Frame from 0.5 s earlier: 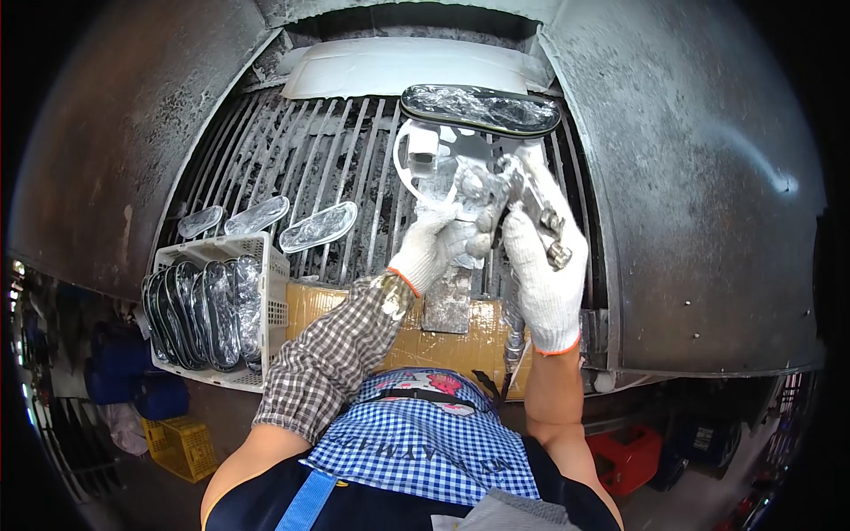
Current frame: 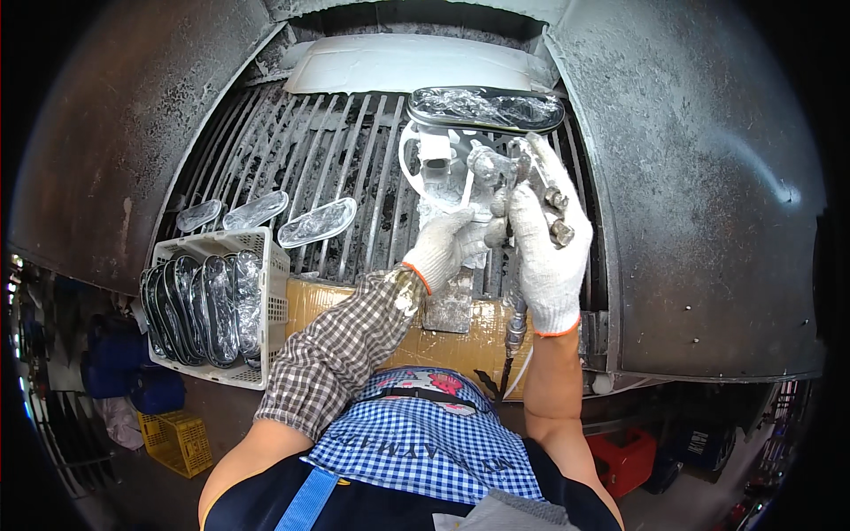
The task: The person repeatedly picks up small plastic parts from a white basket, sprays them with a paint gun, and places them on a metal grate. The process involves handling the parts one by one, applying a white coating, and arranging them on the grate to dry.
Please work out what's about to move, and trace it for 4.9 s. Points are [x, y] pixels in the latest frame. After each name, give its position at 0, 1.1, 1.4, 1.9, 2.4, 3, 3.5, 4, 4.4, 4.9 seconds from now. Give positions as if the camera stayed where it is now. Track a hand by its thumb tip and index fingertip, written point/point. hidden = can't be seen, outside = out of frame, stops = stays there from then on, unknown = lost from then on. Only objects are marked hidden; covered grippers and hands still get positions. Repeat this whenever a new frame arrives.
metal paint spray gun: [523, 178] [596, 195] [611, 198] [635, 204] [638, 228] [626, 240] [598, 228] [589, 195] [597, 195] [567, 189]
film-masked shoe sole: [486, 109] [489, 110] [491, 112] [499, 114] [507, 119] [516, 124] [505, 121] [496, 119] [495, 119] [505, 118]
white spoked turntable wheel: [469, 157] [479, 164] [478, 164] [484, 163] [491, 165] [504, 169] stops
left hand: [465, 208]/[477, 207] [453, 206]/[465, 207] [440, 205]/[454, 204] [415, 196]/[432, 193] [384, 178]/[397, 183] [421, 199]/[444, 200] [389, 183]/[416, 181] [366, 166]/[386, 172] [360, 153]/[378, 162] [412, 205]/[431, 200]
right hand: [519, 192]/[534, 145] [594, 202]/[603, 169] [611, 206]/[620, 176] [637, 213]/[645, 184] [637, 243]/[646, 209] [628, 256]/[634, 218] [598, 245]/[604, 202] [584, 208]/[589, 172] [593, 201]/[603, 171] [562, 206]/[572, 168]

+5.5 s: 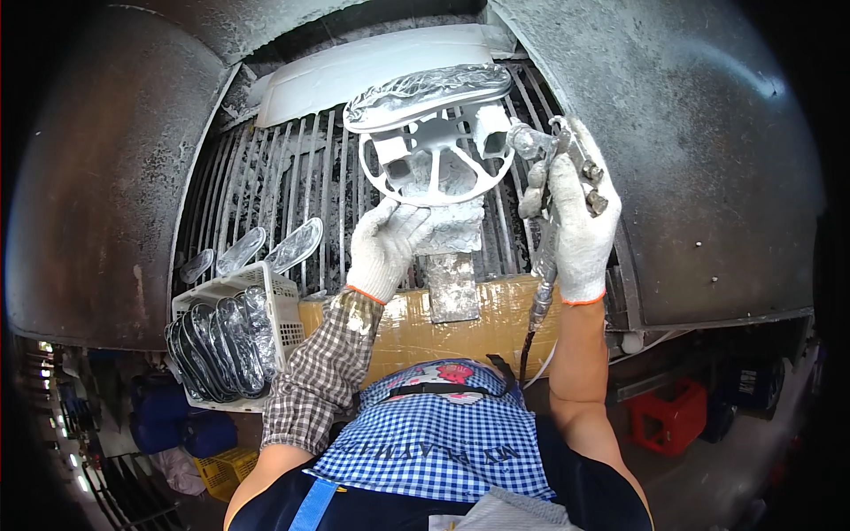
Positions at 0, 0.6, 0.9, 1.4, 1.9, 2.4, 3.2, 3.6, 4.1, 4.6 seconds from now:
metal paint spray gun: [559, 149] [580, 166] [591, 180] [607, 191] [600, 193] [541, 170] [550, 159] [533, 193] [552, 254] [552, 278]
left hand: [384, 205]/[402, 194] [362, 201]/[385, 185] [351, 198]/[371, 195] [374, 199]/[410, 194] [340, 189]/[370, 186] [345, 197]/[375, 196] [371, 201]/[405, 193] [369, 202]/[395, 205] [424, 130]/[438, 129] [450, 91]/[451, 89]
right hand: [557, 161]/[564, 124] [574, 180]/[583, 141] [593, 193]/[603, 153] [603, 210]/[611, 167] [594, 216]/[597, 170] [538, 189]/[540, 143] [537, 178]/[555, 132] [528, 218]/[535, 166] [540, 267]/[552, 233] [540, 293]/[556, 257]

